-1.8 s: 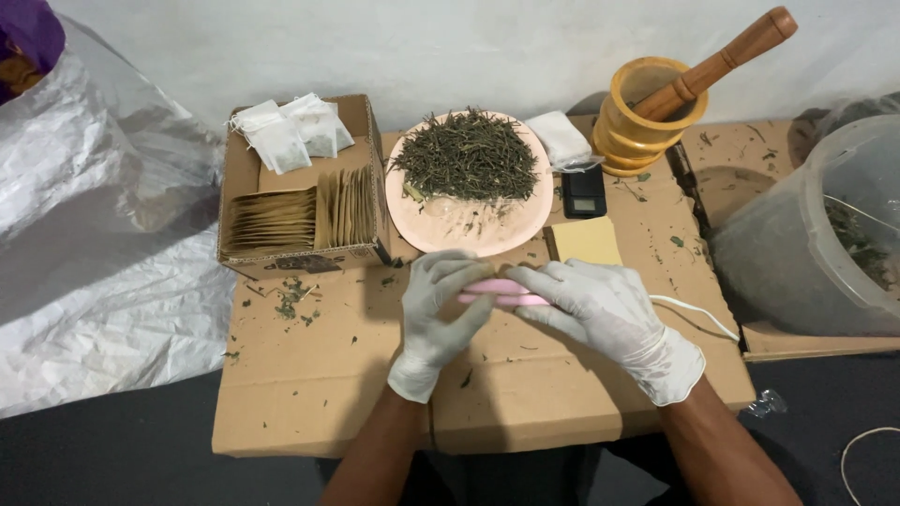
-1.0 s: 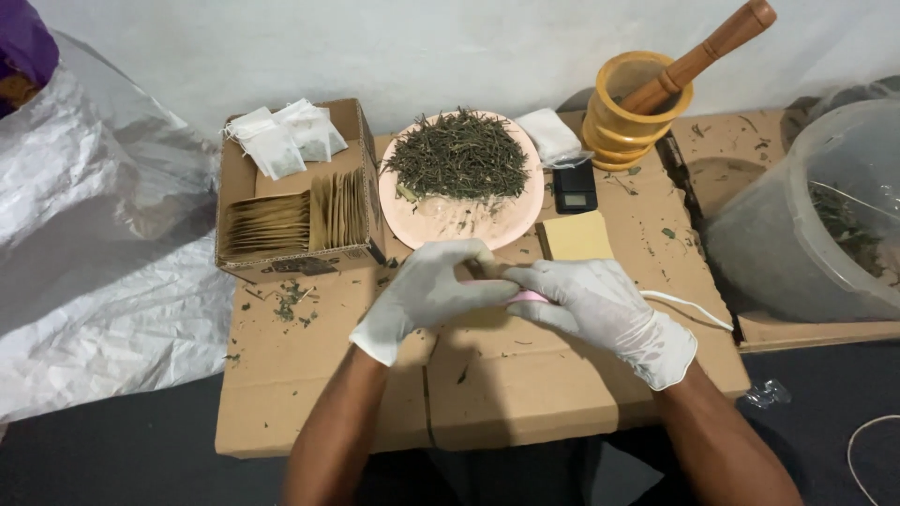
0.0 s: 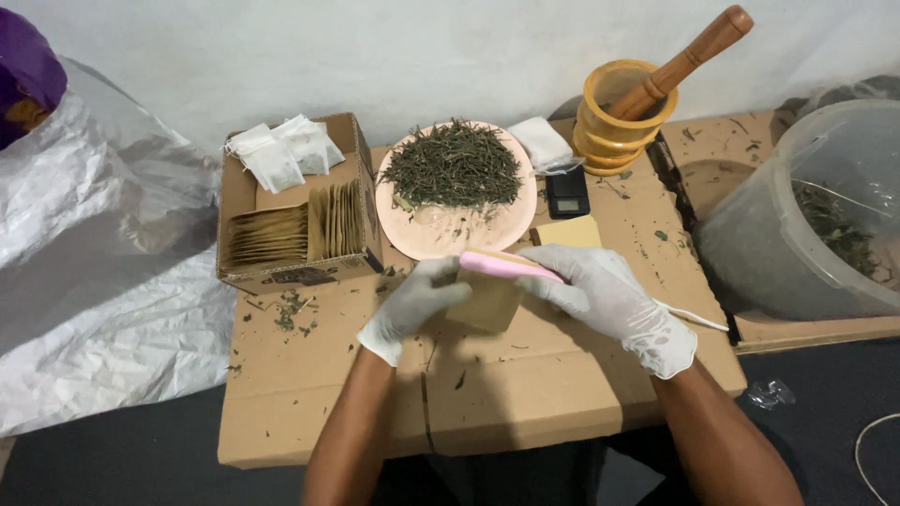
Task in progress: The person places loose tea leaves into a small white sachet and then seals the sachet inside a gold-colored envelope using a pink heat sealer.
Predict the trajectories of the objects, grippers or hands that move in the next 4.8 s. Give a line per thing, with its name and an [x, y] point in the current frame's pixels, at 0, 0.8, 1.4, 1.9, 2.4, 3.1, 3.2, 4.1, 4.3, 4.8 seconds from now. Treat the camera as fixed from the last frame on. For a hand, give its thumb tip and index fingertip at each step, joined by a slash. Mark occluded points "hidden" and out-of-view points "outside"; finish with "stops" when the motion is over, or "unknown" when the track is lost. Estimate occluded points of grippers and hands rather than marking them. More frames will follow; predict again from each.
left hand: [490, 295]/[499, 263] [499, 310]/[499, 304] [501, 310]/[500, 304] [498, 310]/[494, 304] [501, 309]/[500, 303] stops

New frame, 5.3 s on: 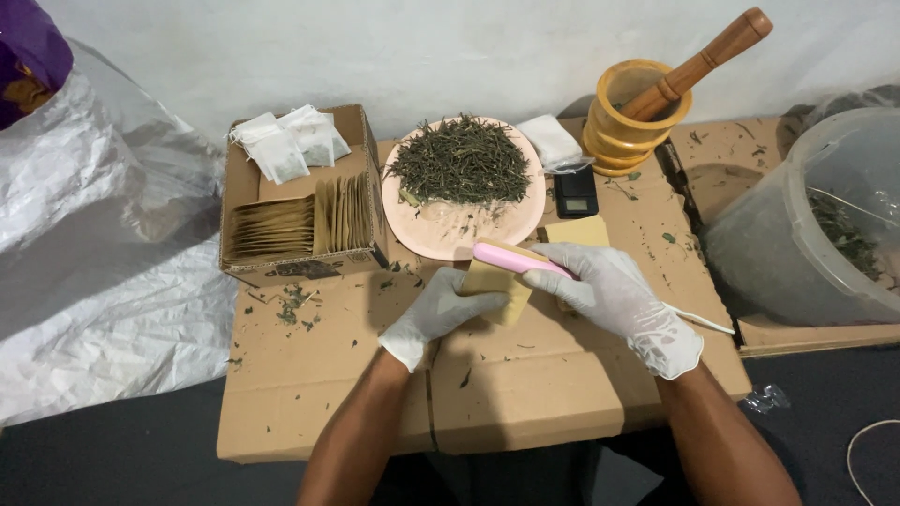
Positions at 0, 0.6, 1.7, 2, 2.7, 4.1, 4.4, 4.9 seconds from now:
pink heat sealer: [530, 261] [531, 264] [632, 227] [664, 239] [663, 249] [654, 251] stops
gold paper envelope: [496, 284] [498, 286] [431, 292] [289, 254] [297, 193] [311, 191] [313, 192] hidden
left hand: [519, 310]/[514, 303] [511, 303]/[508, 301] [420, 294]/[436, 283] [278, 256]/[296, 238] [288, 195]/[292, 183] [306, 204]/[291, 156] [310, 207]/[294, 156] [334, 200]/[297, 149]
right hand: [523, 276]/[525, 250] [520, 278]/[522, 250] [633, 240]/[634, 209] [649, 248]/[678, 249] [645, 256]/[675, 227] [636, 259]/[660, 237] [634, 262]/[660, 248] [635, 261]/[661, 250]

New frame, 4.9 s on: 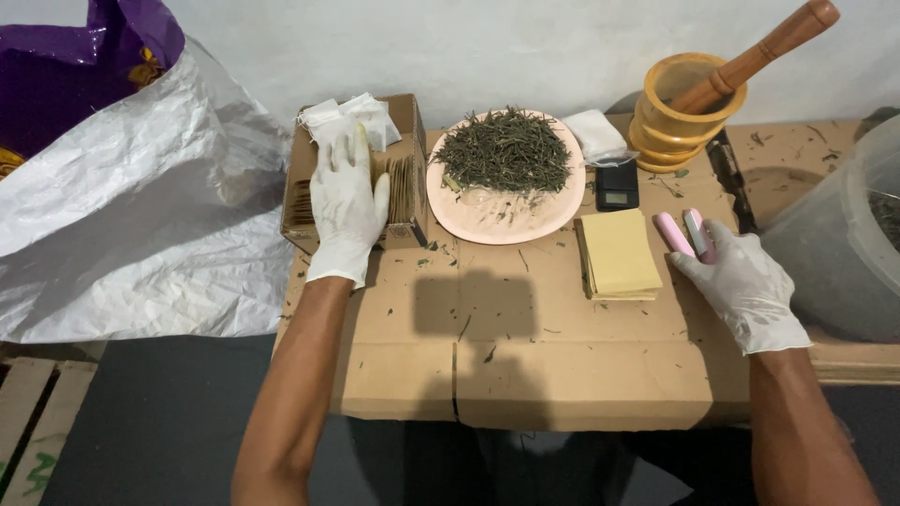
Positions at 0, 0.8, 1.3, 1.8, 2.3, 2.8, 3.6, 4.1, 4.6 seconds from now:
left hand: [384, 175]/[355, 125] [404, 180]/[362, 138] [408, 182]/[363, 142] [415, 188]/[367, 143] [410, 183]/[359, 140] [477, 277]/[494, 276] [482, 293]/[471, 296] [477, 290]/[463, 299] [437, 313]/[433, 307]
right hand: [674, 252]/[703, 244] [671, 253]/[701, 234] [670, 254]/[701, 232] [668, 255]/[700, 243] [665, 258]/[705, 254] [685, 223]/[708, 205] [520, 294]/[518, 284] stops

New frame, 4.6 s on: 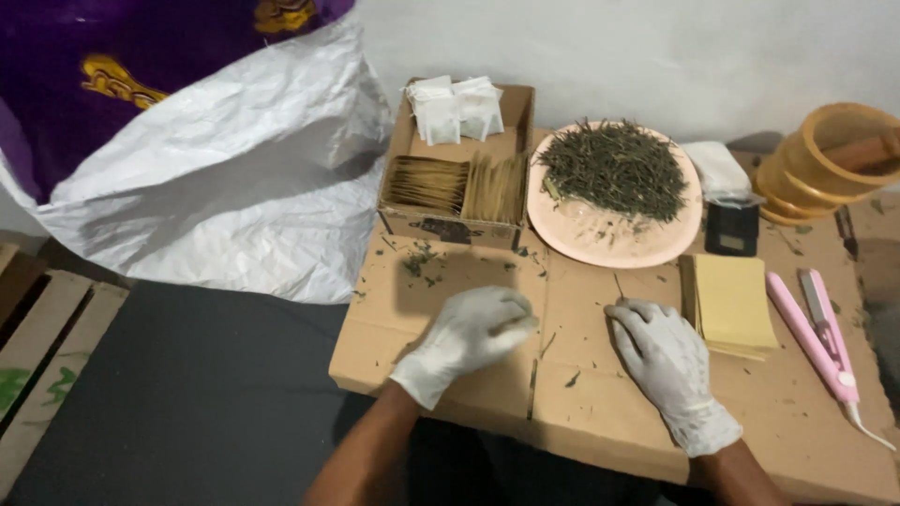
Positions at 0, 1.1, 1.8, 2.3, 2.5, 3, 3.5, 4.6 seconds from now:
small white tea sachet: [439, 119] [433, 109] [434, 110] [500, 146] [547, 219] [618, 282] [627, 307] [636, 324]
left hand: [533, 330]/[526, 322] [466, 134]/[439, 129] [460, 122]/[434, 124] [514, 161]/[498, 169] [577, 248]/[534, 240] [617, 315]/[586, 309] [623, 299]/[615, 264] [627, 336]/[624, 272]
right hand: [613, 327]/[610, 313] [617, 318]/[613, 306] [619, 320]/[613, 310] [619, 322]/[615, 312] [632, 310]/[632, 286] [632, 278]/[627, 268] [638, 284]/[631, 286] [642, 299]/[634, 305]

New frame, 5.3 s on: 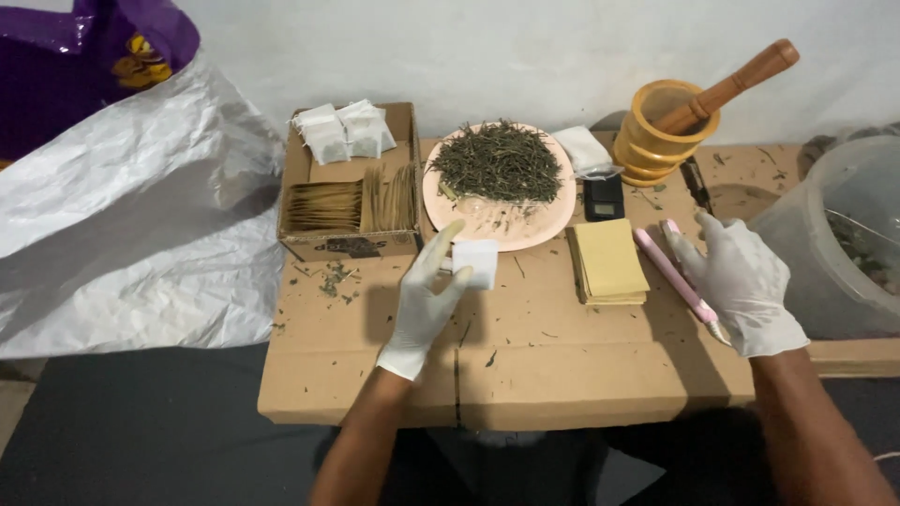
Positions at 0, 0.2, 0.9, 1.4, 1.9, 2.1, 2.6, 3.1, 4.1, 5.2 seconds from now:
pink heat sealer: [678, 271] [675, 260] [673, 262] [693, 257] [604, 283] [582, 285] [571, 285] [567, 283] [568, 273] [573, 262]
small white tea sachet: [474, 264] [475, 262] [474, 266] [482, 269] [531, 285] [542, 290] [547, 298] [546, 297] [544, 277] [535, 277]
left hand: [467, 269]/[458, 224] [472, 267]/[457, 224] [469, 272]/[455, 228] [479, 276]/[463, 235] [526, 296]/[520, 248] [544, 298]/[540, 251] [544, 299]/[543, 251] [544, 298]/[540, 249] [551, 280]/[535, 233] [537, 279]/[532, 279]
right hand: [670, 229]/[696, 220] [655, 260]/[694, 266] [656, 271]/[689, 273] [685, 273]/[698, 261] [607, 298]/[594, 271] [578, 301]/[571, 271] [562, 297]/[554, 274] [561, 293]/[554, 275] [578, 286]/[563, 256] [567, 269]/[551, 253]

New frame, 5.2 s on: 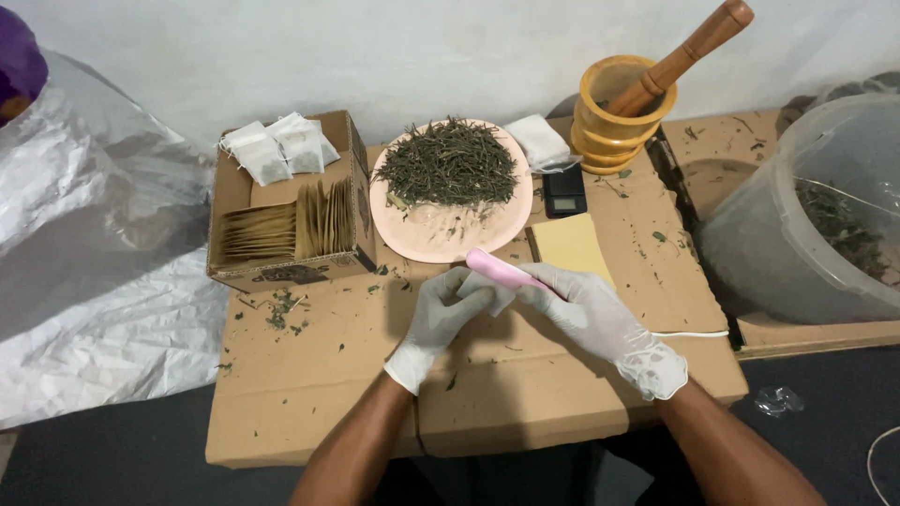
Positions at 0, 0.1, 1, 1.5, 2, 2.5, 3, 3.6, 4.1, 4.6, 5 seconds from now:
right hand: [508, 287]/[492, 268] [513, 284]/[498, 269] [510, 283]/[498, 269] [507, 289]/[496, 271] [514, 285]/[501, 268] [511, 288]/[499, 267] [508, 286]/[501, 264] [518, 291]/[512, 261] [520, 290]/[513, 264] [513, 288]/[507, 258] [510, 288]/[503, 262]

